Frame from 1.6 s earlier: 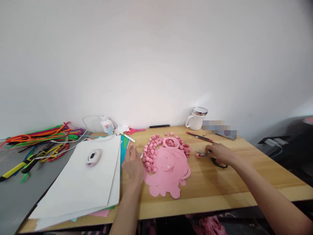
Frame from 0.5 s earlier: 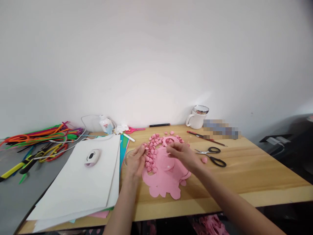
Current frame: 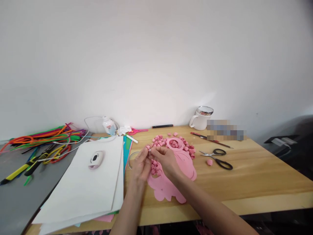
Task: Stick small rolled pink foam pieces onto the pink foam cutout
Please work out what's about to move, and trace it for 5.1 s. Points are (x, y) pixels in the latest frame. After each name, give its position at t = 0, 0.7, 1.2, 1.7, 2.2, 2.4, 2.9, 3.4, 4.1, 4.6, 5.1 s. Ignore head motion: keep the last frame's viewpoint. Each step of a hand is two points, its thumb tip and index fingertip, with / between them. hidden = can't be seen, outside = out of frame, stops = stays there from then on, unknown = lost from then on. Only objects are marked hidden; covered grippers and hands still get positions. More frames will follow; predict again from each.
small piece of double-sided tape: (149, 149) (146, 147) (149, 148) (152, 148) (151, 148) (151, 148) (148, 149) (150, 148) (153, 149) (157, 151) (157, 151)
left hand: (149, 148)/(149, 148) (148, 147)/(147, 147) (148, 148)/(149, 148) (152, 149)/(151, 149) (151, 150)/(151, 148) (151, 151)/(151, 149) (148, 149)/(148, 148) (150, 149)/(150, 148) (153, 150)/(153, 149) (157, 150)/(158, 149) (156, 150)/(156, 148)
right hand: (151, 149)/(151, 154) (149, 148)/(150, 148) (150, 151)/(149, 153) (151, 149)/(149, 155) (148, 150)/(148, 155) (147, 149)/(148, 155) (151, 150)/(151, 152) (151, 149)/(148, 151) (154, 152)/(151, 153) (161, 153)/(156, 153) (162, 154)/(159, 154)

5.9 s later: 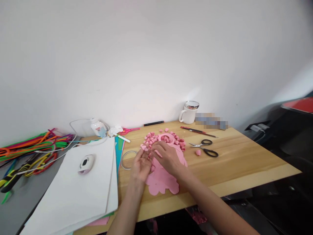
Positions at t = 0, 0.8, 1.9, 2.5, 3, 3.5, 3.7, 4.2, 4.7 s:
small piece of double-sided tape: (144, 148) (148, 149) (149, 151) (144, 146) (140, 145) (144, 149) (145, 151) (150, 145) (156, 141)
pink foam ring: hidden hidden hidden hidden hidden (162, 158) (162, 158) (161, 151) (158, 151)
left hand: (144, 148)/(143, 147) (148, 149)/(148, 149) (150, 150)/(152, 152) (146, 149)/(144, 146) (140, 148)/(138, 144) unknown
right hand: (155, 150)/(152, 153) (150, 148)/(149, 149) (151, 153)/(152, 153) (153, 147)/(151, 149) (154, 150)/(151, 152) (169, 143)/(166, 143) (171, 145)/(170, 147) (164, 143)/(164, 144) (158, 143)/(157, 139)

